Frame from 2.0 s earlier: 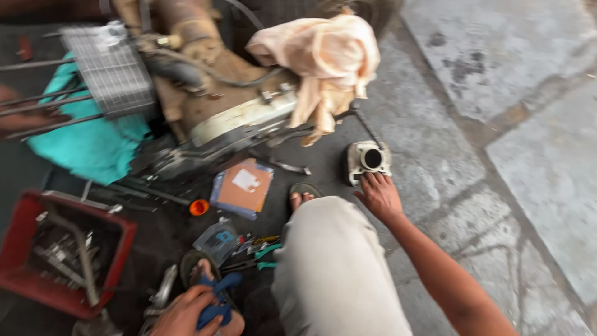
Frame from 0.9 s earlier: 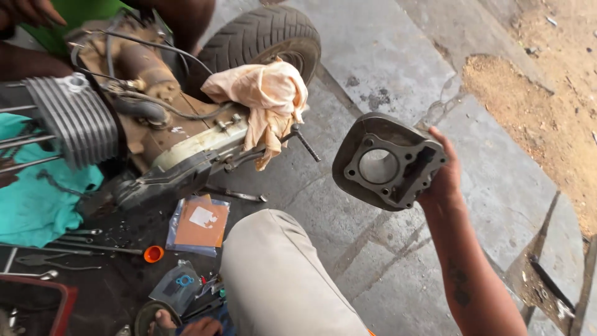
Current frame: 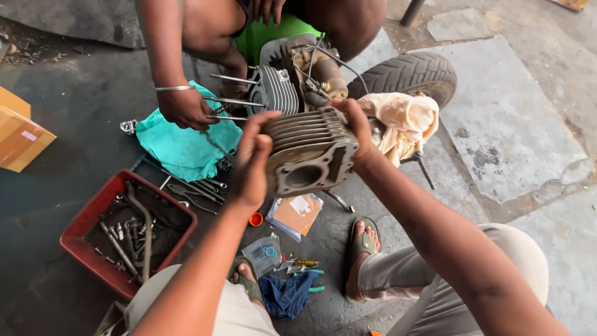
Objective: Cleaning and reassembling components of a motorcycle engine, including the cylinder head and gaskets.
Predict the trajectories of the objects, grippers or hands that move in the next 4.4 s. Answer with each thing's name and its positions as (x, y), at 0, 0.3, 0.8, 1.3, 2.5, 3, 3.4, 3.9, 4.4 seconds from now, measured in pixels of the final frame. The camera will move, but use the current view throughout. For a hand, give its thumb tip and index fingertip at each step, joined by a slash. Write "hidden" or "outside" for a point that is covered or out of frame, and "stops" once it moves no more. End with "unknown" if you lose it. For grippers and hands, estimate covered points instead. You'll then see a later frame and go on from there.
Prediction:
old finned cylinder block: (308, 152) (311, 150) (306, 142) (308, 142) (313, 135) (322, 136) (322, 134) (321, 134) (314, 133)
dark blue rag: (285, 293) (285, 293) (285, 293) (280, 309) (308, 214) stops
green-handled long-nose pliers: (302, 276) (302, 276) (302, 276) (302, 276) hidden (350, 241) (332, 220) (330, 220) (337, 263)
left hand: (262, 136)/(277, 114) (302, 140)/(294, 123) (303, 129)/(283, 120) (308, 135)/(288, 131) (312, 130)/(292, 119) (318, 123)/(299, 115) (317, 123)/(298, 115) (318, 123)/(302, 114) (316, 117)/(294, 108)
right hand: (338, 101)/(328, 107) (338, 104)/(327, 113) (313, 243)/(320, 240) outside (317, 299)/(314, 293) (353, 272)/(342, 265) (336, 252)/(324, 246) (326, 238)/(311, 234) (330, 280)/(324, 285)

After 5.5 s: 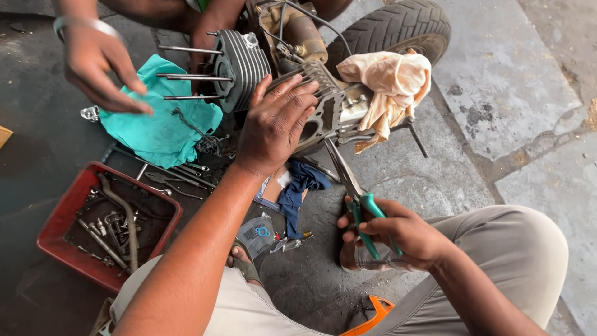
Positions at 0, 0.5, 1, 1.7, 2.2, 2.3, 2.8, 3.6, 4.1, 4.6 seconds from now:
old finned cylinder block: (308, 105) (311, 102) (313, 102) (305, 98) (297, 96) (298, 95) (294, 100) (295, 99) (398, 185) (389, 202)
green-handled long-nose pliers: (359, 200) (354, 192) (348, 189) (369, 207) (356, 166) (356, 166) (324, 248) (302, 252) stops
small metal dowel pin: hidden hidden hidden (336, 142) (313, 104) (312, 106) (289, 103) (282, 101) hidden hidden
left hand: (314, 109)/(314, 98) (316, 110)/(315, 100) (319, 109)/(316, 97) (313, 103)/(312, 92) (309, 117)/(319, 86) (309, 114)/(316, 91) (303, 106)/(303, 94) (295, 103)/(296, 92) (262, 134)/(277, 135) (269, 163)/(278, 181)
right hand: (365, 227)/(344, 202) (357, 215)/(345, 209) (344, 208)/(336, 197) (373, 233)/(353, 209) (367, 190)/(340, 170) (368, 190)/(339, 170) (326, 266)/(330, 262) (312, 106)/(312, 81) (402, 171)/(403, 167) (381, 194)/(387, 183)

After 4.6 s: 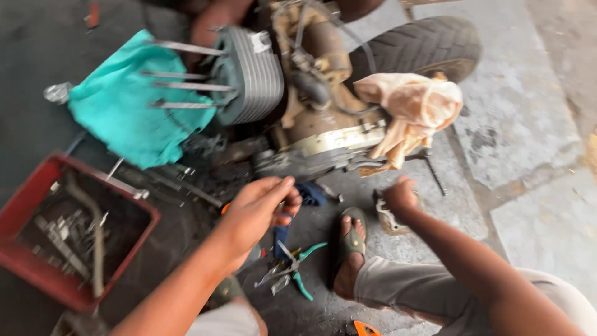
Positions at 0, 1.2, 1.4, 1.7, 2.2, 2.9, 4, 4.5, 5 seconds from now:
old finned cylinder block: (396, 213) (422, 199) stops
dark blue rag: (300, 200) (309, 134) (374, 128) (336, 136) (317, 154) (364, 170) (346, 169) (348, 178) (342, 178)
left hand: (288, 181)/(295, 202) (293, 119)/(322, 125) (302, 115)/(325, 123) (290, 119)/(330, 123) (264, 122)/(318, 106) (375, 166)/(369, 127) (347, 161)/(351, 137) (333, 160)/(336, 124) (347, 167)/(343, 144)
right hand: (390, 205)/(397, 194) (331, 137)/(319, 138) (420, 108)/(402, 101) (339, 177)/(339, 126) (315, 170)/(311, 141) (389, 114)/(358, 131) (373, 135)/(344, 134) (365, 139)/(330, 146) (347, 141)/(333, 150)

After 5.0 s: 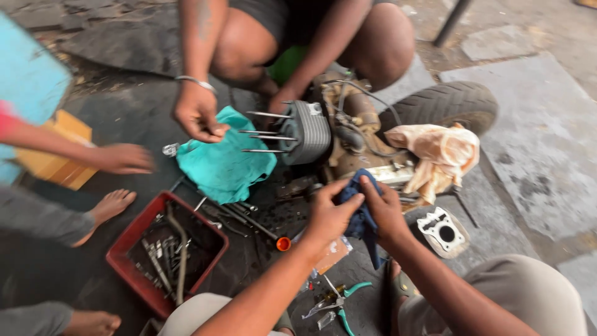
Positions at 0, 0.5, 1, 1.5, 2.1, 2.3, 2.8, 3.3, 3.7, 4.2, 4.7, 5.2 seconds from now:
dark blue rag: (362, 207) (357, 207) (362, 206) (362, 215) (367, 214) (362, 211) (368, 213) (368, 216) (377, 216) (384, 208) (379, 191) (356, 189)
left hand: (363, 196)/(360, 180) (359, 189)/(349, 182) (361, 203)/(356, 176) (362, 208)/(360, 188) (355, 197)/(354, 189) (357, 188)/(349, 191) (369, 194)/(357, 191) (358, 199)/(352, 193) (360, 181)/(356, 203) (364, 195)/(366, 194) (341, 185)/(356, 202) (348, 189)/(361, 194)
right hand: (365, 180)/(355, 188) (365, 194)/(355, 190) (374, 197)/(362, 191) (370, 194)/(354, 198) (371, 194)/(361, 200) (369, 197)/(359, 190) (382, 185)/(370, 191) (370, 199)/(360, 198) (386, 186)/(375, 197) (399, 176)/(390, 178) (379, 189)/(382, 184) (369, 199)/(361, 186)

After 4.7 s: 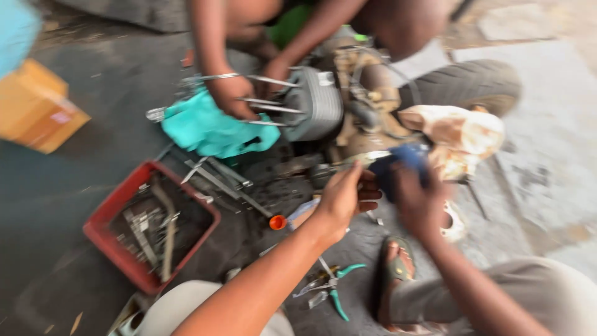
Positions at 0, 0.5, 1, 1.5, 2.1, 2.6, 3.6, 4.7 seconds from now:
dark blue rag: (401, 170) (379, 166) (382, 173) (386, 177) (377, 167) (381, 169) (401, 180) (376, 232)
small metal dowel pin: hidden hidden hidden hidden hidden hidden (383, 176) (256, 111)
left hand: (359, 160)/(373, 179) (368, 165)/(382, 172) (377, 173)/(363, 166) (377, 174)/(368, 181) (404, 195)/(389, 179) (406, 197)/(388, 167) (385, 186)/(383, 172) (258, 117)/(254, 104)
right hand: (402, 167)/(404, 163) (395, 178)/(383, 163) (386, 177)/(376, 174) (386, 178)/(381, 172) (394, 174)/(387, 165) (392, 179)/(386, 165) (419, 170)/(417, 139) (368, 212)/(364, 208)

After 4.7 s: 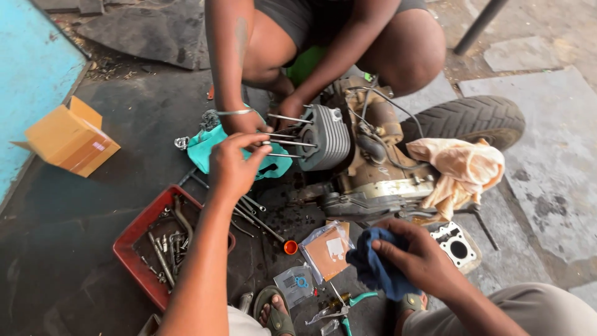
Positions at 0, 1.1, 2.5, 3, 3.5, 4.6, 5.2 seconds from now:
dark blue rag: (381, 263) (362, 281) (388, 238) (404, 248) (419, 257) (412, 241) (403, 274)
small metal dowel pin: hidden hidden (381, 252) hidden hidden hidden (386, 240)
left hand: (268, 147)/(264, 135) (247, 113)/(234, 104) (375, 255)/(389, 249) (388, 273)/(399, 256) (401, 292)/(413, 291) (389, 263)/(391, 260) (378, 241)/(376, 231)
right hand: (373, 243)/(369, 238) (350, 267)/(348, 257) (388, 257)/(390, 240) unknown

